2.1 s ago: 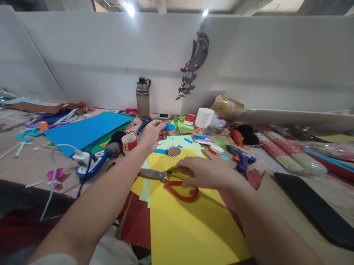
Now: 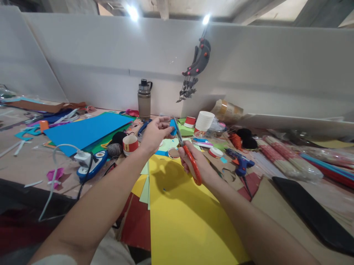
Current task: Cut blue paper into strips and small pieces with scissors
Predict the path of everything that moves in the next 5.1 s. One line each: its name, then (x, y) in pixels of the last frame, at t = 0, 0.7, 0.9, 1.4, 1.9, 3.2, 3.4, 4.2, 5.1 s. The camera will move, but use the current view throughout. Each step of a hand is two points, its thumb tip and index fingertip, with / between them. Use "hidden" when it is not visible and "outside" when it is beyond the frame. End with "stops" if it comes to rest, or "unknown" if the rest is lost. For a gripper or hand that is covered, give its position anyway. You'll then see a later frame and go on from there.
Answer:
scissors with red and yellow handles: (184, 146) (183, 146) (183, 146) (183, 145) (183, 146) (185, 146) (186, 145) (204, 135) (187, 144)
small blue paper piece: (173, 127) (173, 127) (173, 127) (174, 127) (174, 127) (176, 127) (175, 126) (193, 140) (174, 124)
left hand: (175, 127)/(171, 119) (175, 127)/(171, 120) (175, 126)/(171, 120) (176, 128)/(171, 121) (177, 127)/(172, 121) (177, 126)/(172, 125) (177, 126)/(172, 125) (191, 141)/(189, 137) (174, 126)/(171, 123)
right hand: (178, 151)/(180, 153) (177, 150)/(179, 152) (176, 151)/(179, 151) (177, 150)/(180, 153) (177, 150)/(179, 153) (177, 149)/(178, 150) (180, 145)/(182, 149) (193, 139)/(199, 133) (180, 147)/(181, 146)

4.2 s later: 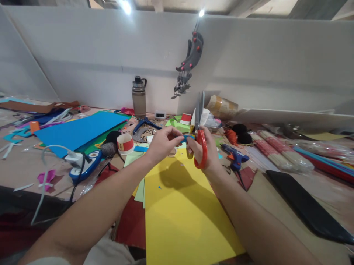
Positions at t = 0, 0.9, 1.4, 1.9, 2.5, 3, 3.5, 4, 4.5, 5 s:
scissors with red and yellow handles: (199, 132) (181, 142) (179, 142) stops
small blue paper piece: (187, 138) (168, 122) (170, 123) stops
left hand: (185, 138)/(183, 135) (168, 124)/(165, 120) (169, 125)/(165, 122) (167, 123)/(167, 121) (167, 123)/(165, 122) (169, 123)/(166, 122) (169, 123)/(168, 122) (171, 124)/(169, 122) (171, 126)/(170, 123) (169, 127)/(168, 126)
right hand: (187, 136)/(193, 130) (174, 145)/(175, 144) (173, 144)/(175, 147) (174, 143)/(177, 147) (174, 143)/(176, 147) (175, 142)/(179, 148) (174, 142)/(178, 149) (175, 143)/(178, 149) stops

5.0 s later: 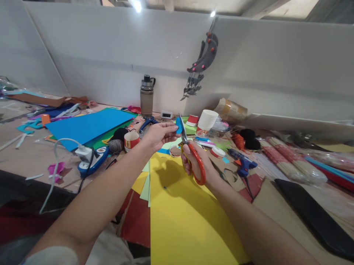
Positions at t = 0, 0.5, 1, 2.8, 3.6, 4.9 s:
scissors with red and yellow handles: (186, 143) (188, 141) (205, 136) (189, 142) (195, 149) (182, 177)
small blue paper piece: (179, 125) (176, 125) (190, 141) (182, 124) (167, 122) (180, 147)
left hand: (177, 127)/(176, 126) (176, 125)/(174, 126) (190, 143)/(187, 143) (183, 127)/(178, 126) (170, 123)/(164, 122) (174, 145)/(172, 146)
right hand: (183, 146)/(184, 152) (185, 143)/(187, 151) (193, 137)/(199, 132) (182, 147)/(183, 148) (187, 154)/(190, 152) (182, 144)/(183, 147)

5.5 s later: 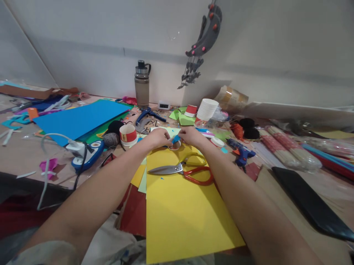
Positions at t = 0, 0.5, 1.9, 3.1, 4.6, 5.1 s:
small blue paper piece: (176, 139) (175, 140) (178, 139) (175, 118) (179, 122) (178, 122)
brown cardboard disc: (175, 145) (175, 146) (175, 146) (174, 128) (178, 133) (178, 133)
left hand: (171, 145)/(169, 141) (172, 145)/(169, 141) (173, 144)/(170, 141) (175, 126)/(173, 124) (183, 131)/(178, 128) (182, 130)/(177, 128)
right hand: (180, 137)/(179, 140) (177, 137)/(178, 140) (179, 134)/(179, 139) (182, 117)/(179, 119) (179, 121)/(181, 124) (183, 117)/(182, 124)

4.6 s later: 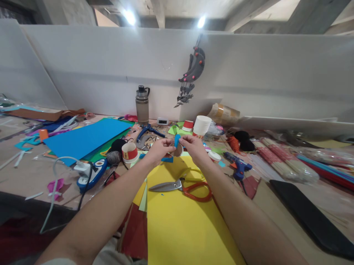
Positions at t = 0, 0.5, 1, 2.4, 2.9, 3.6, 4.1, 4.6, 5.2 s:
scissors with red and yellow handles: (180, 185) (180, 185) (180, 185) (180, 185) (180, 185) (183, 173) (180, 142) (179, 148) (177, 149)
small blue paper piece: (177, 140) (176, 139) (176, 140) (177, 136) (165, 134) (159, 126) (162, 128) (166, 130) (167, 131)
brown cardboard disc: (177, 150) (177, 150) (177, 150) (171, 158) stops
left hand: (181, 148)/(177, 145) (180, 147)/(175, 145) (180, 148)/(176, 146) (174, 137)/(171, 140) (167, 132)/(163, 134) (161, 129)/(157, 129) (164, 131)/(159, 131) (168, 133)/(162, 133) (169, 133)/(163, 133)
right hand: (177, 139)/(179, 141) (180, 135)/(180, 141) (178, 138)/(179, 142) (176, 139)/(178, 140) (175, 149)/(175, 151) (190, 181)/(181, 167) (175, 147)/(177, 136) (175, 153)/(173, 149) (174, 153)/(173, 154)

